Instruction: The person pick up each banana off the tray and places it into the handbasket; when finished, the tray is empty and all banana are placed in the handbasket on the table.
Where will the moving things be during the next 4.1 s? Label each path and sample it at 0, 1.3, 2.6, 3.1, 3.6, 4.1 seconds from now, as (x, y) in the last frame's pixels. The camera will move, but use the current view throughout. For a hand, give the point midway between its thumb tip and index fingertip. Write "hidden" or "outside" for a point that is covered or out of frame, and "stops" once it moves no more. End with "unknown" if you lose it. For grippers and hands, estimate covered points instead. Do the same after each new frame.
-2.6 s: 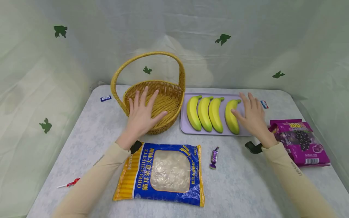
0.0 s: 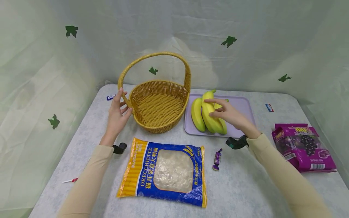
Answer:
yellow banana: (208, 112) (153, 106) (145, 114) stops
right hand: (202, 107) (145, 102) (140, 113) (159, 103) (193, 102) (216, 105)

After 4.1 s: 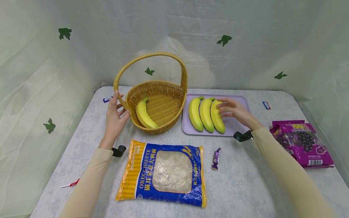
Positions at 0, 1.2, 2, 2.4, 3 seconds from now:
yellow banana: (216, 116) (216, 116) (209, 113) (187, 114) (164, 107)
right hand: (213, 104) (209, 110) (202, 107) (181, 109) (156, 102)

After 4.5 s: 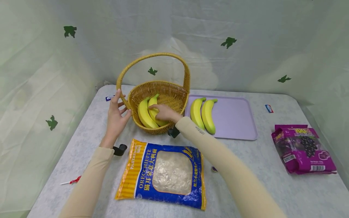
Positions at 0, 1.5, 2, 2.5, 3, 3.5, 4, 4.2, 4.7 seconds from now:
yellow banana: (207, 116) (207, 116) (207, 116) (206, 116) (208, 115) (193, 113) (175, 109) (169, 105) (163, 101)
right hand: (148, 112) (203, 107) (202, 110) (199, 110) (202, 107) (188, 107) (169, 104) (163, 100) (156, 97)

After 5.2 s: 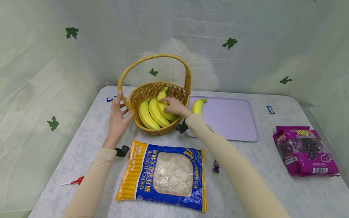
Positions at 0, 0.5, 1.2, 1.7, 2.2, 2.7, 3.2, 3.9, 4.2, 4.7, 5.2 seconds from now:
yellow banana: (197, 108) (197, 108) (197, 108) (197, 108) (197, 108) (198, 116) (200, 116) (188, 113) (179, 110) (174, 102) (173, 99)
right hand: (156, 105) (158, 107) (180, 100) (197, 107) (193, 111) (189, 110) (191, 108) (179, 106) (172, 105) (165, 97) (164, 97)

